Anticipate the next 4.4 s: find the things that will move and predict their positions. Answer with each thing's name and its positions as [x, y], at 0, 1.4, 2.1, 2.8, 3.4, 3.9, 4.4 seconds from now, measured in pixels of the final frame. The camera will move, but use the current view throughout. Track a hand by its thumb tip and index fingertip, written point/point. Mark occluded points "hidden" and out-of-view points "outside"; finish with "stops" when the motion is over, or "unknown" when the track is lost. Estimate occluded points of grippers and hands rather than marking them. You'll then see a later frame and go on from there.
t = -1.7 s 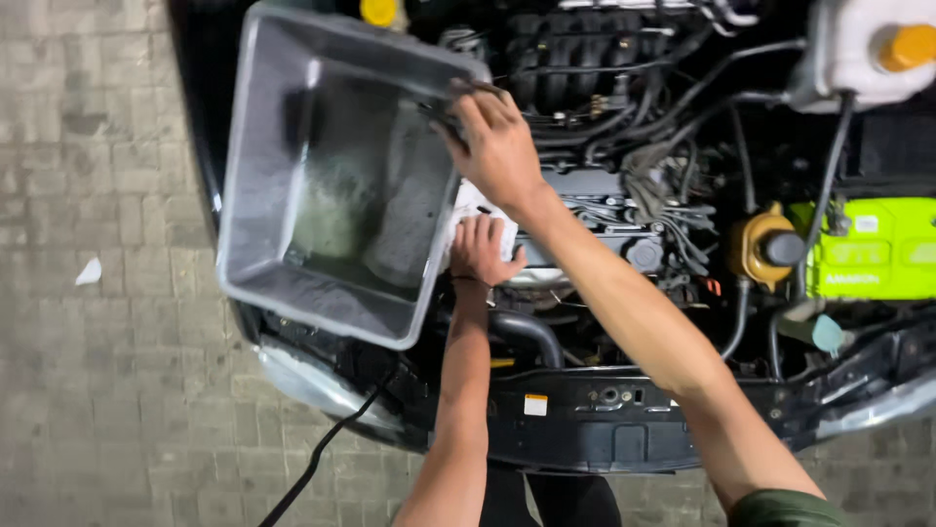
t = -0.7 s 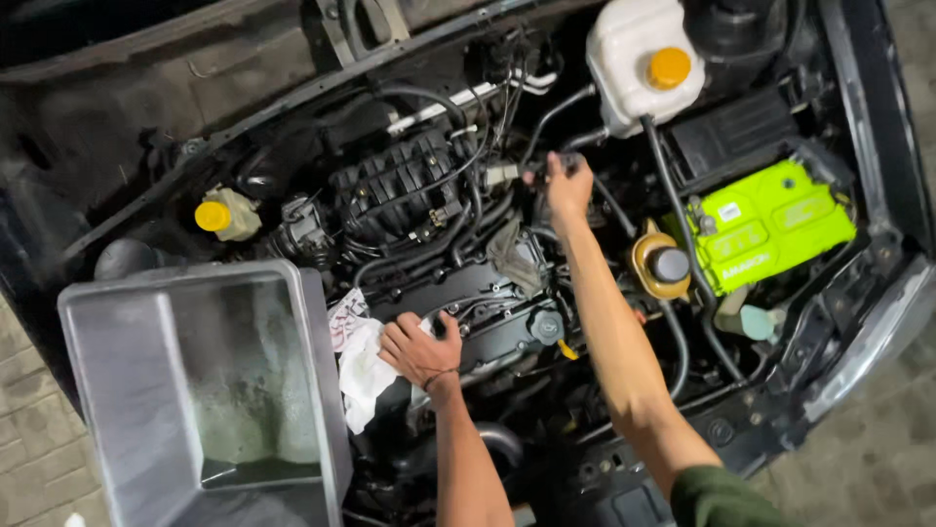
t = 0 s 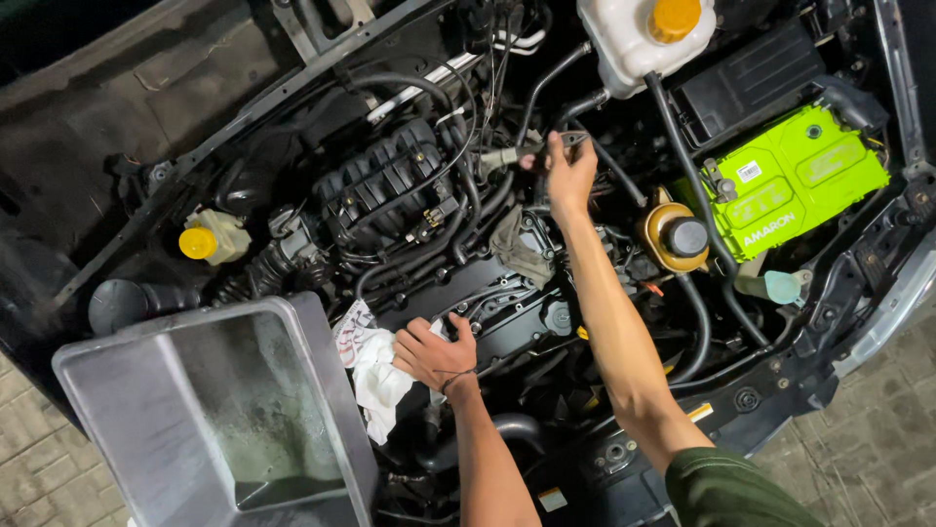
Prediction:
black-handled cleaning brush: [529, 149] [522, 150] [526, 157] [521, 151] [521, 155] [525, 169] [526, 150]
right hand: [554, 134]/[555, 139] [540, 132]/[542, 135] [550, 140]/[552, 144] [538, 135]/[537, 142] [536, 131]/[540, 133] [543, 157]/[544, 157] [551, 140]/[554, 140]

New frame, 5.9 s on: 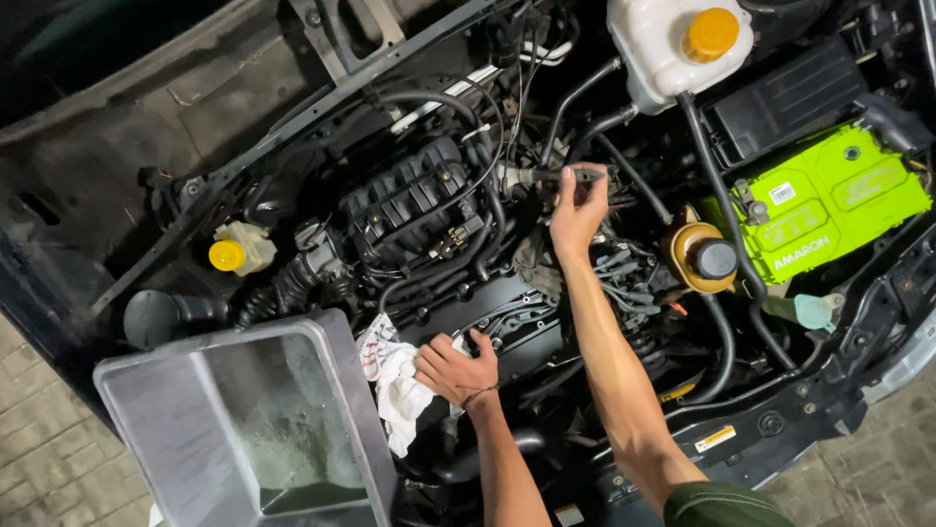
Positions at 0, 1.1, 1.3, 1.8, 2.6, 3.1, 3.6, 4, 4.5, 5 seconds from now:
black-handled cleaning brush: [546, 176] [551, 188] [546, 196] [558, 165] [555, 167] [549, 168] [545, 168] [544, 167] [555, 161] [550, 192]
right hand: [571, 168]/[572, 172] [569, 171]/[570, 169] [562, 181]/[565, 182] [584, 154]/[583, 153] [579, 150]/[581, 151] [575, 158]/[576, 161] [569, 155]/[567, 162] [560, 148]/[565, 151] [579, 145]/[582, 151] [566, 180]/[568, 183]

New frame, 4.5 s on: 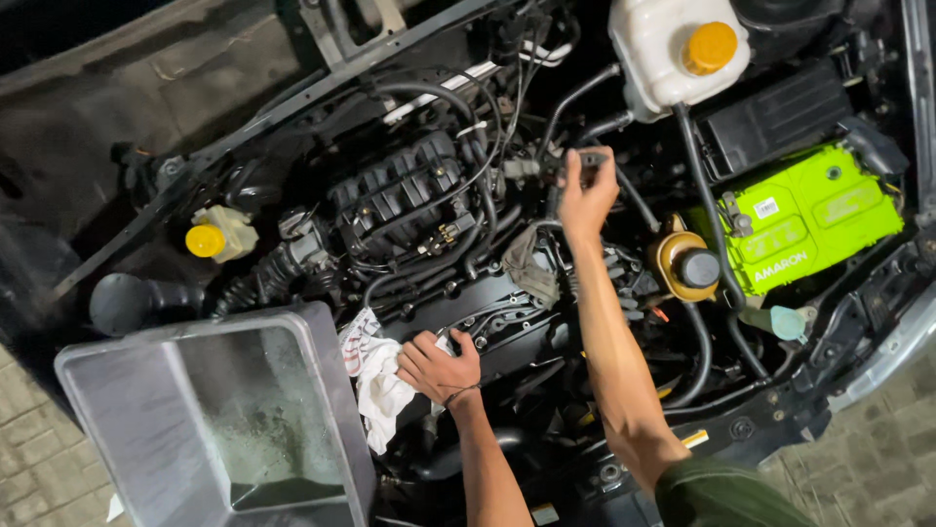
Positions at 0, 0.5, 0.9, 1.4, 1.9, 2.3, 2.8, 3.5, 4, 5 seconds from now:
black-handled cleaning brush: [550, 165] [542, 196] [544, 201] [542, 190] [548, 195] [547, 193] [550, 205] [541, 213] [540, 204] [548, 190]
right hand: [575, 151]/[577, 157] [559, 185]/[560, 188] [574, 193]/[572, 196] [559, 180]/[561, 184] [581, 190]/[583, 190] [576, 181]/[578, 184] [572, 198]/[576, 203] [559, 206]/[560, 211] [564, 195]/[562, 199] [567, 175]/[574, 177]

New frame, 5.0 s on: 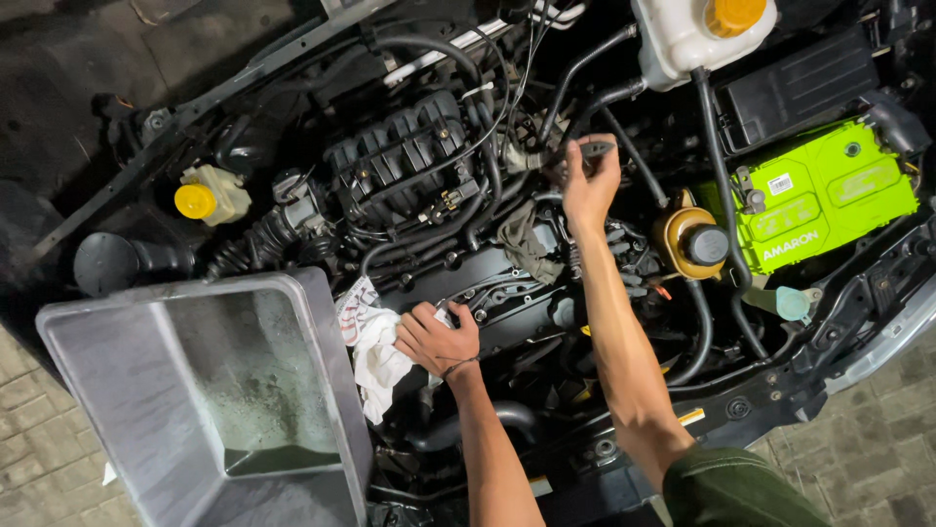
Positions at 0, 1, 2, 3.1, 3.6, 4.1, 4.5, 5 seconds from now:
black-handled cleaning brush: [556, 157] [558, 138] [554, 142] [538, 177] [545, 193] [543, 171] [554, 125] [550, 125]
left hand: [445, 304]/[437, 315] [446, 303]/[437, 315] [450, 314]/[440, 328] [453, 310]/[440, 328] [474, 315]/[454, 330] [475, 313]/[464, 327] [473, 308]/[463, 324] [471, 307]/[462, 324]
right hand: [577, 141]/[584, 143] [579, 129]/[584, 129] [544, 139]/[545, 137] [526, 176]/[529, 174] [536, 186]/[532, 179] [532, 166]/[533, 161] [550, 118]/[552, 116] [546, 118]/[549, 117]

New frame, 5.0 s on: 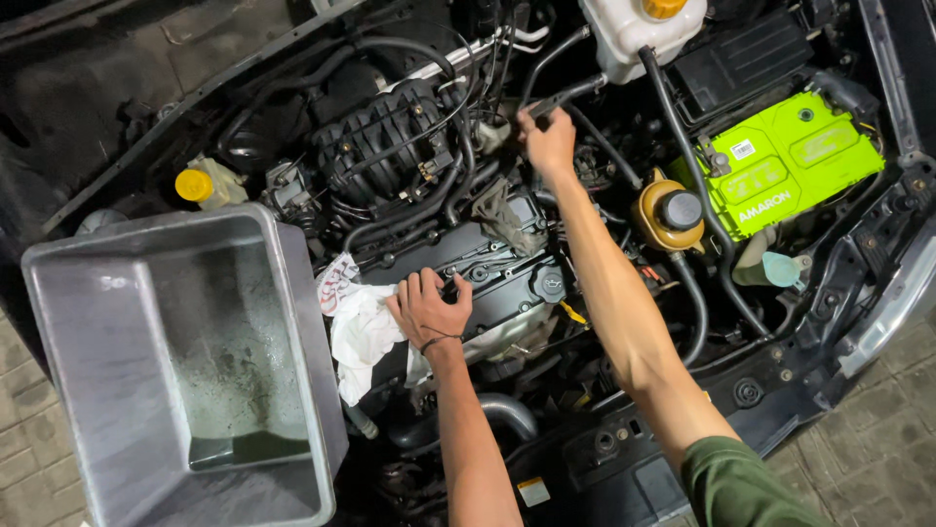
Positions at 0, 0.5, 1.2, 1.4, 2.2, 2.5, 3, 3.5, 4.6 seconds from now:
black-handled cleaning brush: [524, 119] [522, 136] [526, 134] [521, 140] [522, 128] [521, 140] [523, 119] [516, 126] [526, 167]
right hand: [519, 111]/[522, 112] [517, 130]/[518, 129] [527, 127]/[524, 126] [515, 132]/[518, 132] [526, 116]/[524, 117] [519, 135]/[520, 135] [520, 106]/[520, 108] [505, 118]/[503, 120] [509, 161]/[514, 155]

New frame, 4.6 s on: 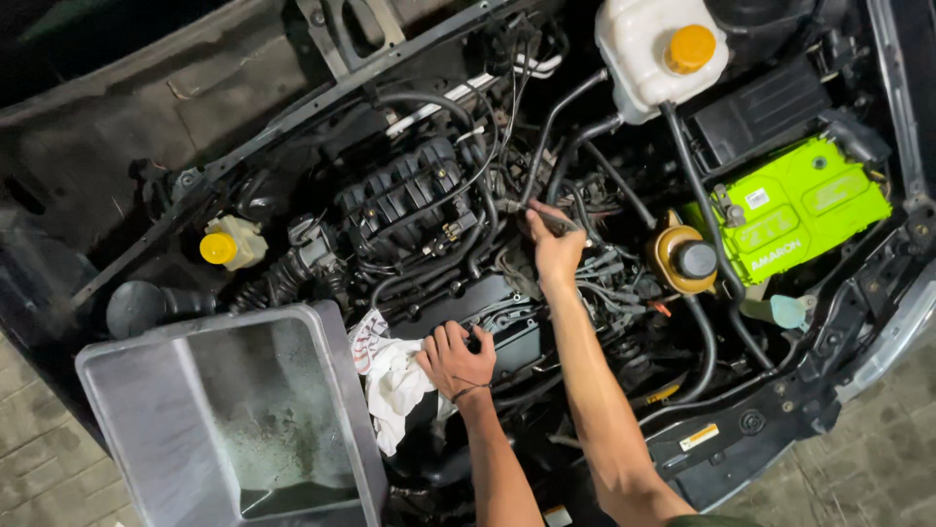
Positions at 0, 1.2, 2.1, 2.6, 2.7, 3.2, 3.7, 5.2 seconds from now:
black-handled cleaning brush: [543, 215] [539, 186] [541, 188] [537, 177] [538, 175] [539, 175] [538, 164] [537, 139]
right hand: [526, 210]/[530, 203] [531, 174]/[532, 180] [540, 180]/[540, 182] [536, 165]/[538, 164] [537, 164]/[538, 165] [538, 170]/[542, 167] [536, 154]/[543, 152] [514, 134]/[522, 130]

